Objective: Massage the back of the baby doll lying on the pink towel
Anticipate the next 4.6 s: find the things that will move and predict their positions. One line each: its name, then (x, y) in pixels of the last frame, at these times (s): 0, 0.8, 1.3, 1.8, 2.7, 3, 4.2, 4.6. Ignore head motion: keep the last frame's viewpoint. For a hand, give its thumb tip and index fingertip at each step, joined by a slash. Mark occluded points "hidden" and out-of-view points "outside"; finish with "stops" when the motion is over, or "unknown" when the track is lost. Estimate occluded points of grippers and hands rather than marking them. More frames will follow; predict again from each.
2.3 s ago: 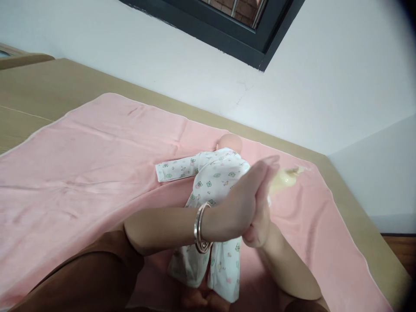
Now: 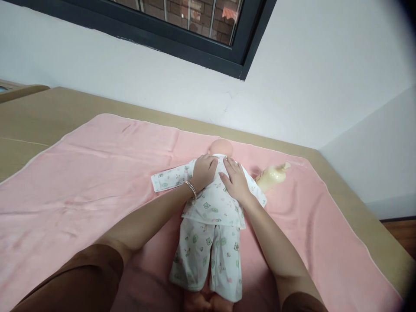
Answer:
right hand: (220, 173)/(222, 159) (221, 173)/(222, 159) (221, 173)/(223, 160) (217, 178)/(216, 164) (216, 179)/(221, 164) (215, 179)/(210, 166) (218, 175)/(219, 160) (221, 175)/(227, 159)

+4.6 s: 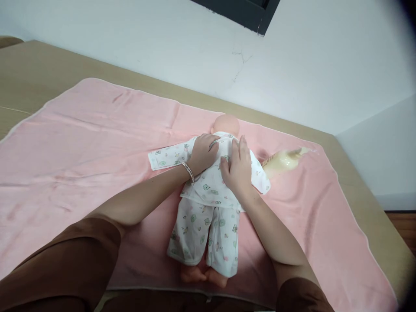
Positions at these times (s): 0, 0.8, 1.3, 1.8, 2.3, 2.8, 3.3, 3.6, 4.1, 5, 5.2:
right hand: (224, 158)/(231, 139) (222, 161)/(222, 146) (223, 161)/(223, 146) (223, 161)/(223, 146) (223, 161)/(223, 145) (223, 161)/(223, 145) (223, 161)/(223, 145) (220, 159)/(229, 141) (225, 167)/(233, 149) (223, 160)/(232, 143) (224, 162)/(234, 147)

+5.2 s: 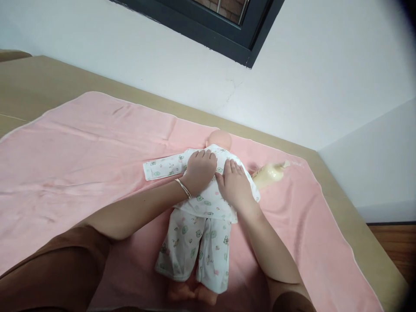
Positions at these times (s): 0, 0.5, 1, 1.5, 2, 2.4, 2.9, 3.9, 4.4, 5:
left hand: (214, 160)/(213, 160) (216, 161)/(217, 159) (215, 161)/(219, 156) (214, 160)/(216, 152) stops

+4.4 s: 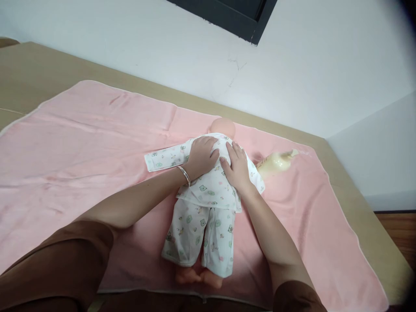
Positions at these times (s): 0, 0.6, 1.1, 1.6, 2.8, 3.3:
left hand: (216, 150)/(219, 141) (215, 150)/(219, 141) (216, 149)/(218, 141) (217, 149)/(219, 140) (281, 154)/(290, 172) (276, 142)/(296, 153)

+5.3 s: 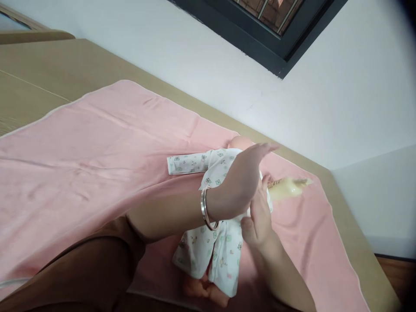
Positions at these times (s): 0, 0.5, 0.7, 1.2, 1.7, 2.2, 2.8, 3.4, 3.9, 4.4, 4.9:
left hand: (268, 152)/(284, 147) (247, 159)/(246, 159) (239, 158)/(238, 156) (234, 151)/(231, 159) (231, 150)/(231, 157) (238, 163)/(241, 158) (238, 165)/(235, 165) (237, 164)/(239, 163) (238, 164)/(239, 159) (235, 165)/(236, 157) (235, 164)/(236, 156)
right hand: (242, 218)/(245, 175) (239, 174)/(236, 163) (242, 174)/(248, 164) (237, 170)/(241, 157) (236, 170)/(239, 157) (241, 171)/(249, 163) (241, 174)/(242, 163) (241, 173)/(237, 162) (242, 172)/(239, 160) (242, 173)/(242, 159) (242, 172)/(243, 159)

